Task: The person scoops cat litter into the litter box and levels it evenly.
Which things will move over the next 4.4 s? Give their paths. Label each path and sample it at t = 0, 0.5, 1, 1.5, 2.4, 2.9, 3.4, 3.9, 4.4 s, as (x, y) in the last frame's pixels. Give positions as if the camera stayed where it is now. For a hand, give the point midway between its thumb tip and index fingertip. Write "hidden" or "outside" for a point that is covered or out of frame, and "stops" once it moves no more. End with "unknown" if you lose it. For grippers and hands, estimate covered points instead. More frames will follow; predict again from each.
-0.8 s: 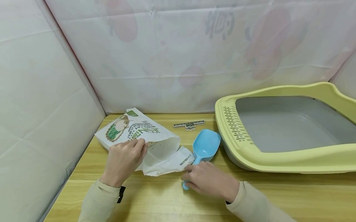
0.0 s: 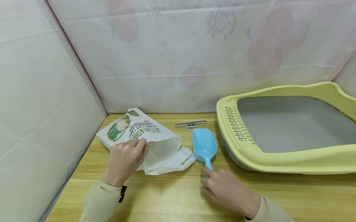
light blue plastic scoop: (205, 150) (206, 151) (207, 148) (204, 147) (203, 150) (201, 153) (198, 156) (194, 158) (189, 159)
right hand: (209, 190) (217, 177) (225, 170) (226, 166) (230, 172) (230, 175) (229, 179) (226, 180) (219, 178)

